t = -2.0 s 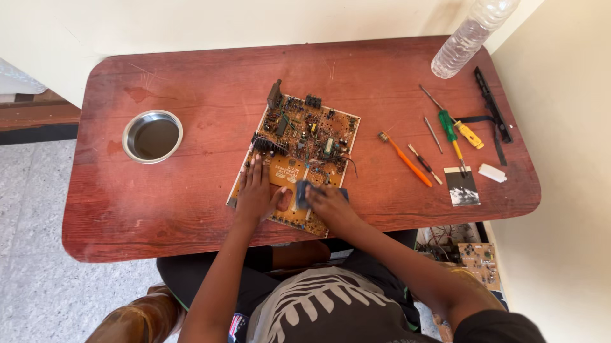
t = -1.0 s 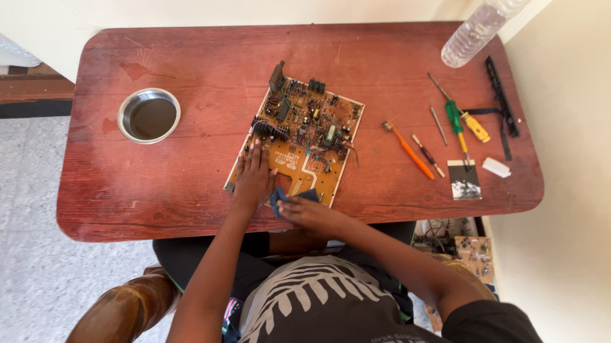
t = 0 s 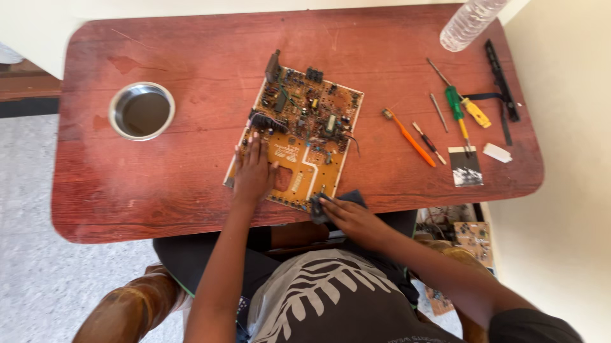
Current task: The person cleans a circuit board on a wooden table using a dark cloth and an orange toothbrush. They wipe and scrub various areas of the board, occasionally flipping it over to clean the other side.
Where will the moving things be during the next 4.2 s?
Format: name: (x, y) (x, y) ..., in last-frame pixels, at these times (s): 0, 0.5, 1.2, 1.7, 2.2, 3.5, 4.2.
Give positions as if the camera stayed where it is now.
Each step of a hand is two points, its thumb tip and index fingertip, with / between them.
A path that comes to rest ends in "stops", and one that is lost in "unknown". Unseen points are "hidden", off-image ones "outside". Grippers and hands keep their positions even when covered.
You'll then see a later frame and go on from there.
dark blue cloth: (334, 206) (338, 208) (339, 202) (340, 189) (340, 186) (337, 181) (344, 179)
left hand: (276, 161)/(262, 140) (276, 161)/(261, 139) (310, 218)/(295, 205) (305, 209)/(295, 209) (307, 205)/(294, 207) (301, 206)/(303, 204) (319, 198)/(309, 199)
right hand: (344, 225)/(326, 208) (342, 220)/(324, 205) (348, 222)/(328, 202) (342, 205)/(331, 182) (341, 202)/(330, 179) (342, 199)/(328, 180) (348, 201)/(335, 177)

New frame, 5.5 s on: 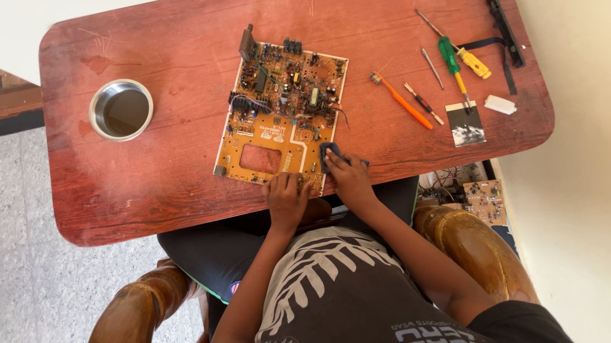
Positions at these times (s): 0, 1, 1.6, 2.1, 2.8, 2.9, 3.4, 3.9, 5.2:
orange-brown circuit board: (284, 115) (279, 129) (297, 138) (294, 139) (290, 143) stops
dark blue cloth: (336, 158) (310, 190) (290, 200) (274, 183) (266, 174) (271, 166) (276, 167) (278, 182) (290, 194)
left hand: (310, 181)/(300, 176) (272, 197)/(233, 167) (246, 191)/(232, 146) (247, 188)/(235, 146) (248, 189)/(239, 145) (252, 188)/(239, 144) (250, 185)/(246, 145) (248, 204)/(240, 185) (234, 182)/(235, 179)
right hand: (340, 177)/(327, 157) (311, 204)/(301, 189) (290, 214)/(282, 201) (279, 195)/(271, 177) (274, 183)/(265, 177) (275, 182)/(273, 180) (289, 184)/(279, 177) (289, 199)/(281, 188) (312, 201)/(289, 189)

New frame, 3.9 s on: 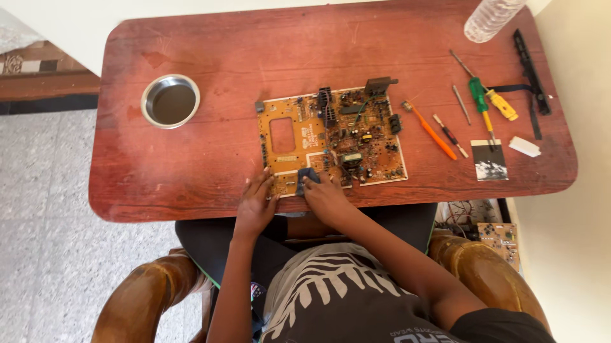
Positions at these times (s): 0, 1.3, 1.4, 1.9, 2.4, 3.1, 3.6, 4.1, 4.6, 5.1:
dark blue cloth: (307, 180) (320, 191) (335, 185) (390, 135) stops
orange toothbrush: (431, 131) (431, 131) (431, 131) (420, 118) (408, 135) (286, 194) (296, 192) (294, 190) (297, 200) (293, 181)
left hand: (276, 196)/(273, 177) (267, 174)/(268, 171) (267, 177)/(270, 171) (264, 171)/(266, 167) (262, 172)/(265, 160) (269, 174)/(269, 166) (268, 175)/(268, 166) (269, 178)/(268, 168) (266, 173)/(266, 166) (266, 171)/(265, 165)
right hand: (314, 199)/(308, 188) (338, 202)/(319, 187) (363, 183)/(347, 162) (427, 132)/(431, 129) (410, 144)/(410, 145) (320, 212)/(299, 196) (324, 213)/(303, 198) (324, 213)/(304, 196) (321, 219)/(302, 200) (334, 215)/(313, 194)

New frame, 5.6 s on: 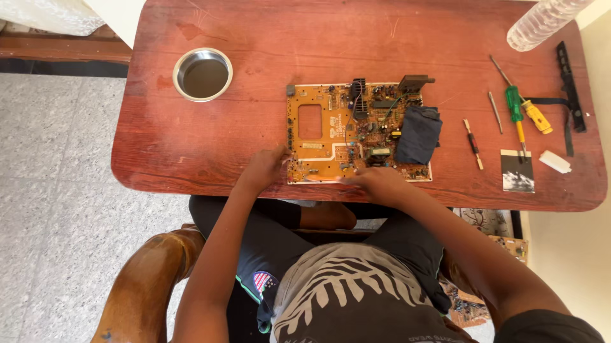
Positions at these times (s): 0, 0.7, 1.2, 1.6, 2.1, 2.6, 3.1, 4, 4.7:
dark blue cloth: (418, 134) (418, 134) (418, 134) (418, 134) (418, 134) (418, 134) (418, 134) (418, 134) (299, 185)
orange toothbrush: (327, 177) (310, 180) (299, 186) (297, 185) (300, 189) (308, 194) (326, 194) (474, 120) (462, 134)
right hand: (351, 198)/(337, 180) (342, 194)/(321, 179) (299, 228)/(301, 191) (297, 217)/(300, 189) (299, 220)/(304, 196) (307, 224)/(309, 199) (329, 232)/(322, 198) (445, 133)/(456, 138) (309, 204)/(296, 186)

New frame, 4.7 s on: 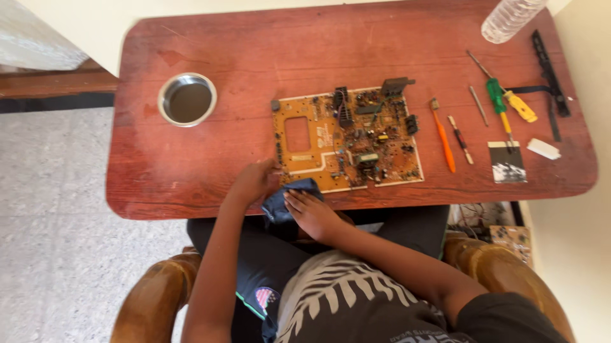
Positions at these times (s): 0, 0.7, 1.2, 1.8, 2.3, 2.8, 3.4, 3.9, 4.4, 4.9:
dark blue cloth: (290, 200) (297, 179) (300, 190) (294, 191) (303, 192) (317, 183) (316, 201) (290, 193) (316, 164) (302, 195)
left hand: (272, 181)/(277, 170) (268, 184)/(280, 169) (275, 195)/(279, 172) (273, 188)/(279, 176) (269, 179)/(280, 167) (294, 181)/(292, 169) (271, 172)/(265, 167) (264, 186)/(267, 170) (269, 200)/(284, 171) (287, 178)/(286, 165)
right hand: (302, 218)/(288, 201) (309, 182)/(296, 163) (296, 220)/(281, 197) (284, 211)/(278, 195) (302, 211)/(297, 196) (335, 197)/(317, 174) (322, 181)/(326, 194) (291, 208)/(280, 184) (318, 164)/(314, 172) (305, 215)/(293, 189)

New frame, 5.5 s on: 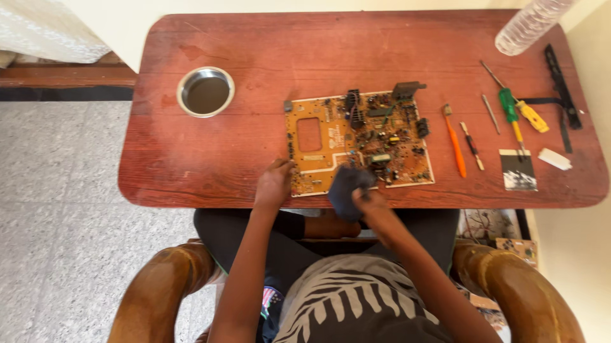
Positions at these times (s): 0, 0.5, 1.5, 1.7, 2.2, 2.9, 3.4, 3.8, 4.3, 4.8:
dark blue cloth: (348, 191) (333, 187) (331, 171) (333, 165) (329, 162) (334, 170) (335, 175) (341, 178) (346, 186) (344, 188)
left hand: (292, 169)/(293, 163) (312, 200)/(314, 175) (302, 186)/(304, 172) (310, 189)/(304, 170) (309, 189)/(304, 170) (311, 191)/(305, 171) (310, 190)/(307, 171) (312, 191)/(306, 171) (315, 204)/(309, 170) (315, 203)/(309, 168)
right hand: (359, 195)/(355, 202) (328, 204)/(325, 179) (323, 180)/(322, 164) (334, 177)/(331, 159) (330, 178)/(324, 161) (333, 182)/(327, 166) (337, 186)/(328, 173) (342, 198)/(338, 185) (354, 207)/(343, 190) (345, 206)/(343, 189)

